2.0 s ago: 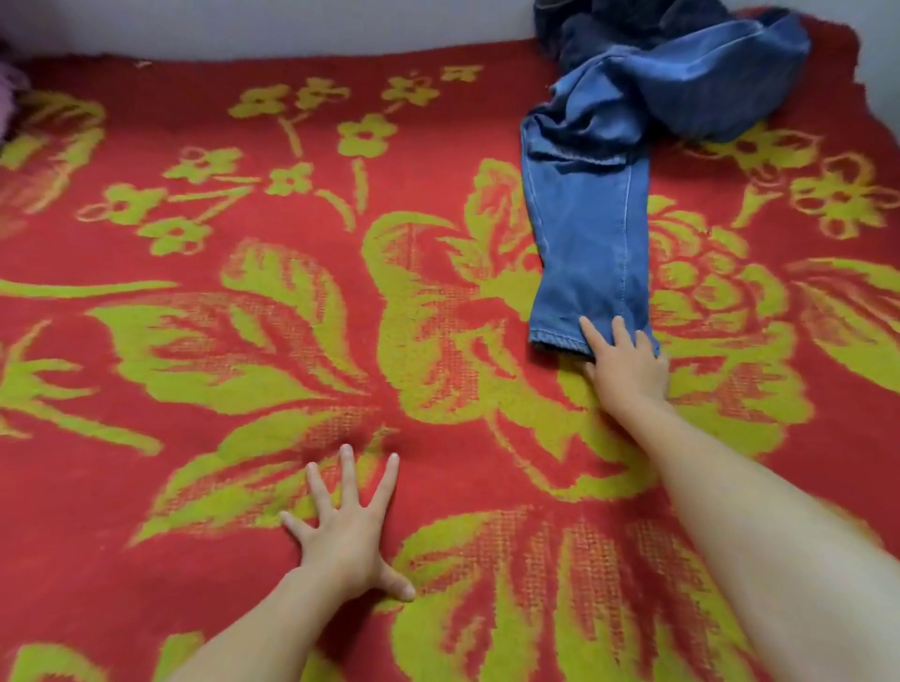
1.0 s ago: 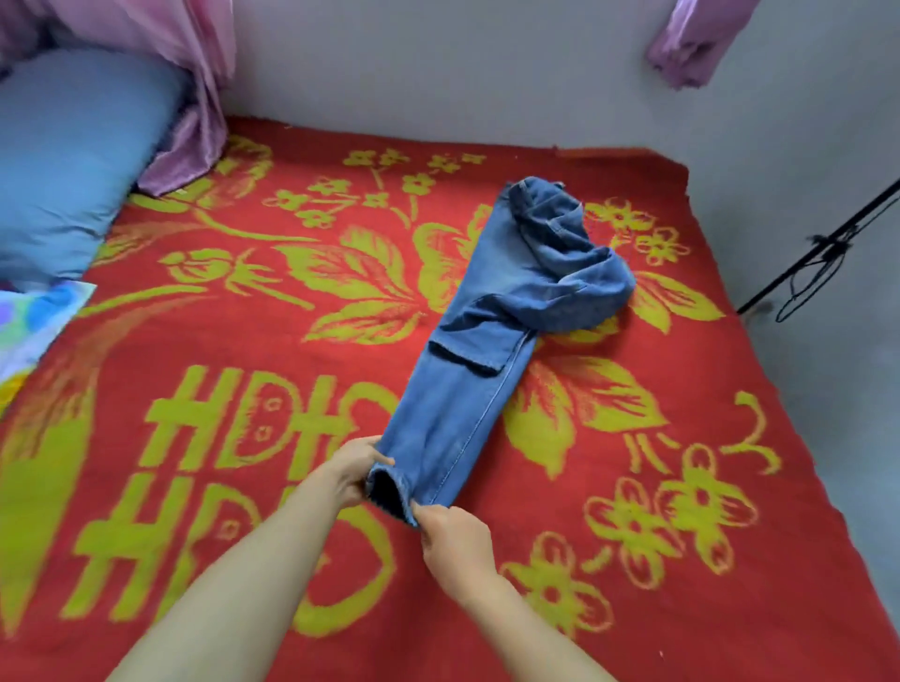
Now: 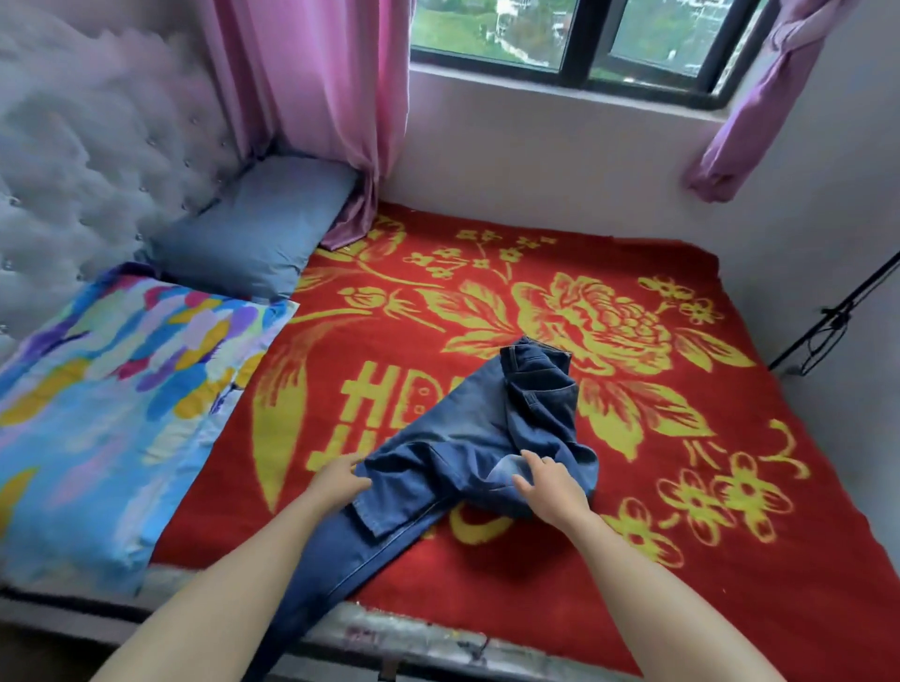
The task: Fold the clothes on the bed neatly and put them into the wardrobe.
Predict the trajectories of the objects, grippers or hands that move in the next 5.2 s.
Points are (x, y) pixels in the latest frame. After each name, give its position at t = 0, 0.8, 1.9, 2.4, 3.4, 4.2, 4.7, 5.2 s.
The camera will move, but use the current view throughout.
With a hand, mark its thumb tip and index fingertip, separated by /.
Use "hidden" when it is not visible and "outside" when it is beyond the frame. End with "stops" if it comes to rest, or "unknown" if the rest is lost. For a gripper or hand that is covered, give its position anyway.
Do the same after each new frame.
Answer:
blue jeans: (457, 457) (464, 455) (512, 401) (579, 399) (587, 419) (242, 419) (257, 422) (294, 412)
left hand: (373, 482)/(369, 458) (418, 394)/(411, 387) (482, 345)/(477, 281) (485, 287)/(501, 236) (518, 340)/(493, 344) (106, 403)/(54, 378) (282, 555)/(256, 552) (308, 544)/(296, 556)
right hand: (513, 472)/(522, 445) (512, 363)/(514, 347) (630, 288)/(618, 262) (803, 184)/(794, 148) (733, 302)/(722, 291) (280, 335)/(291, 300) (406, 561)/(423, 542) (495, 468)/(524, 489)

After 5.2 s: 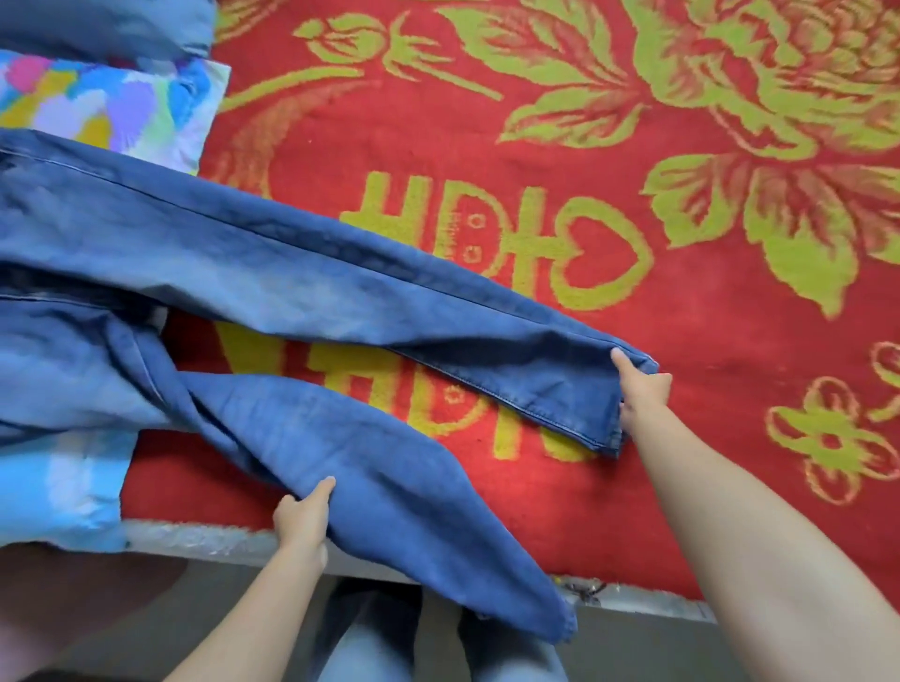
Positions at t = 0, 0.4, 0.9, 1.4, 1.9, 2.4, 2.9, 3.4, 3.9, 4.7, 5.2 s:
blue jeans: (260, 288) (215, 261) (257, 257) (222, 269) (216, 358) (222, 376) (208, 359) (206, 265) (265, 268) (249, 268) (222, 352)
left hand: (334, 482)/(322, 492) (362, 442)/(350, 438) (399, 397)/(376, 374) (362, 395)/(363, 386) (265, 361)/(264, 373) (276, 458)/(269, 479) (237, 411)/(179, 399) (284, 315)/(289, 265) (355, 299)/(337, 251) (200, 203)/(183, 187) (100, 326)/(97, 345)
right hand: (608, 351)/(647, 374) (677, 184)/(718, 175) (541, 516)/(552, 470) (604, 385)/(645, 364) (633, 397)/(649, 404) (676, 447)/(686, 451) (527, 361)/(548, 333) (491, 289)/(510, 269) (583, 277)/(578, 274) (544, 244)/(552, 238) (569, 404)/(565, 392)

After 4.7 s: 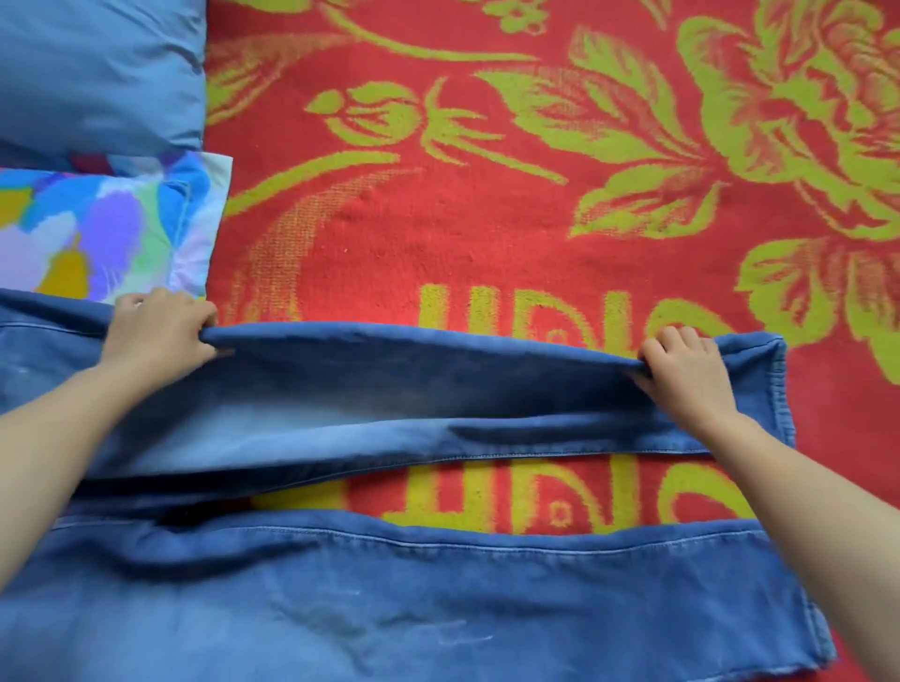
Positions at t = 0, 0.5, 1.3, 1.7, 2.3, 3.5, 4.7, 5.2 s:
blue jeans: (295, 443) (294, 610) (283, 639) outside outside outside (346, 620) (370, 681)
left hand: (215, 350)/(194, 339) (120, 617)/(115, 635) outside outside outside outside/(513, 647) outside/(589, 665) outside
right hand: (647, 369)/(659, 366) (734, 610)/(727, 593) outside outside outside (813, 651)/(848, 632) (722, 666)/(721, 656) outside/(739, 664)

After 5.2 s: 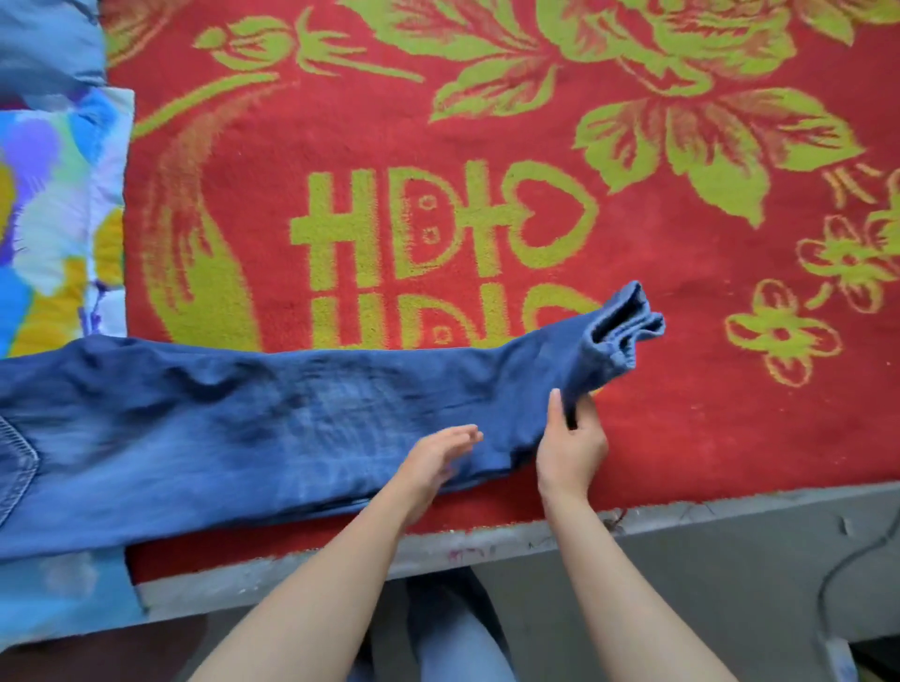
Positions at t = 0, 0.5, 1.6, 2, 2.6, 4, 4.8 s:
blue jeans: (274, 429) (170, 444) (165, 446) (148, 440) (112, 448) (180, 441) (28, 564)
left hand: (470, 439)/(488, 436) (303, 446)/(303, 428) (305, 485)/(304, 411) (380, 506)/(343, 435) (82, 512)/(78, 505) (229, 637)/(186, 496) (117, 647)/(85, 561)
right hand: (560, 392)/(559, 383) (370, 521)/(362, 476) (409, 398)/(429, 346) (464, 408)/(474, 401) (243, 464)/(263, 429) (323, 528)/(217, 481) (234, 526)/(152, 507)

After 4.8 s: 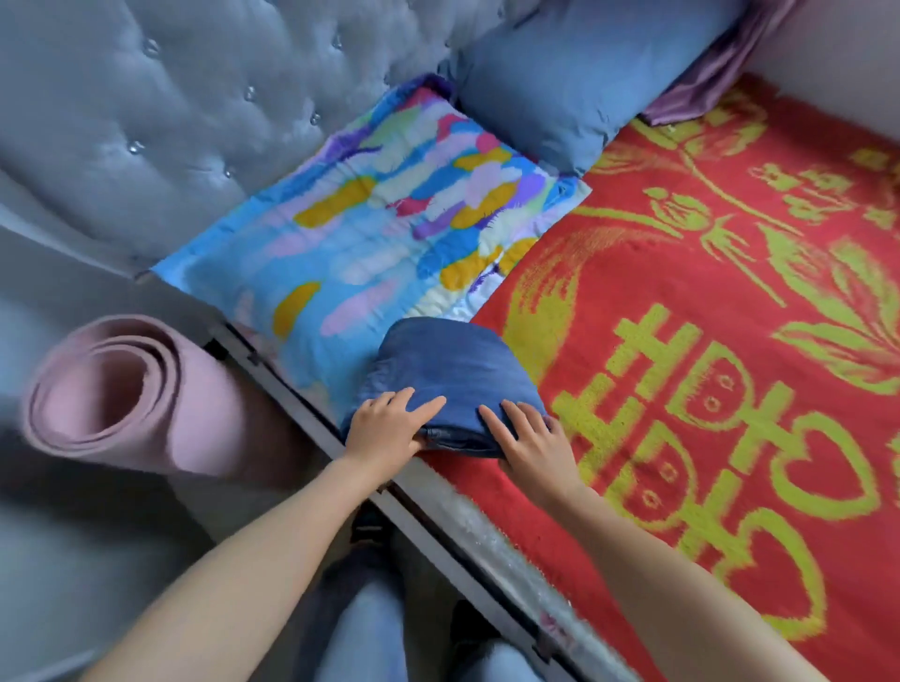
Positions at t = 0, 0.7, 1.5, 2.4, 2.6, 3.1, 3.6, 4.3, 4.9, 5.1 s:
blue jeans: (444, 382) outside outside outside outside outside hidden hidden hidden hidden
left hand: (413, 456)/(440, 402) outside outside outside outside unknown
right hand: (504, 457)/(488, 407) outside outside outside unknown

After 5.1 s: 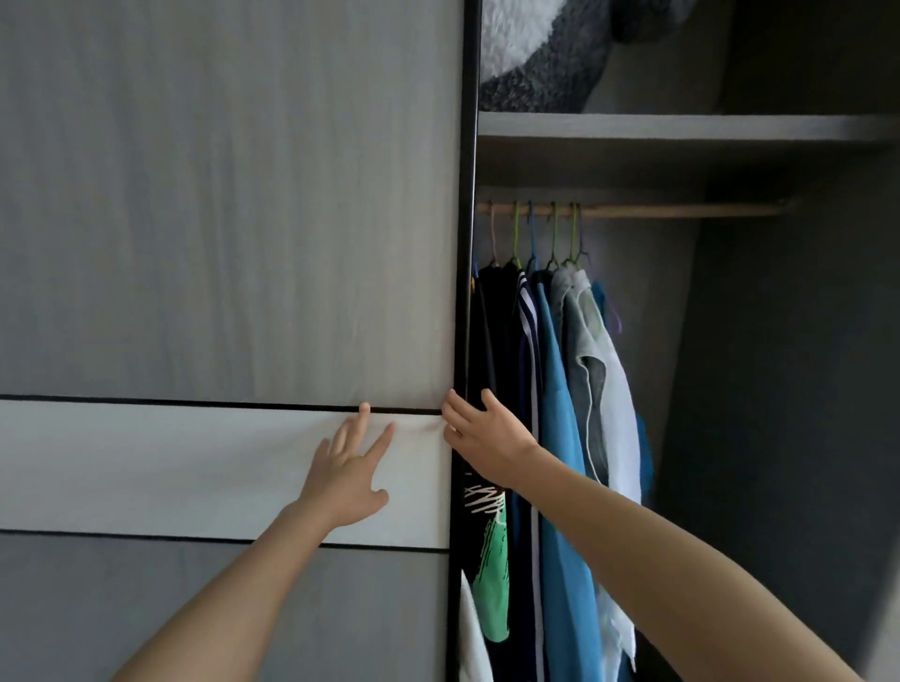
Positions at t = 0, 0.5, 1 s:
grey sliding wardrobe door with white band: (239, 345) (356, 338) (461, 317)
left hand: (382, 483)/(392, 413) (392, 503)/(404, 415) (461, 516)/(466, 404)
right hand: (465, 442)/(440, 413) (640, 457)/(607, 419) (720, 501)/(705, 432)

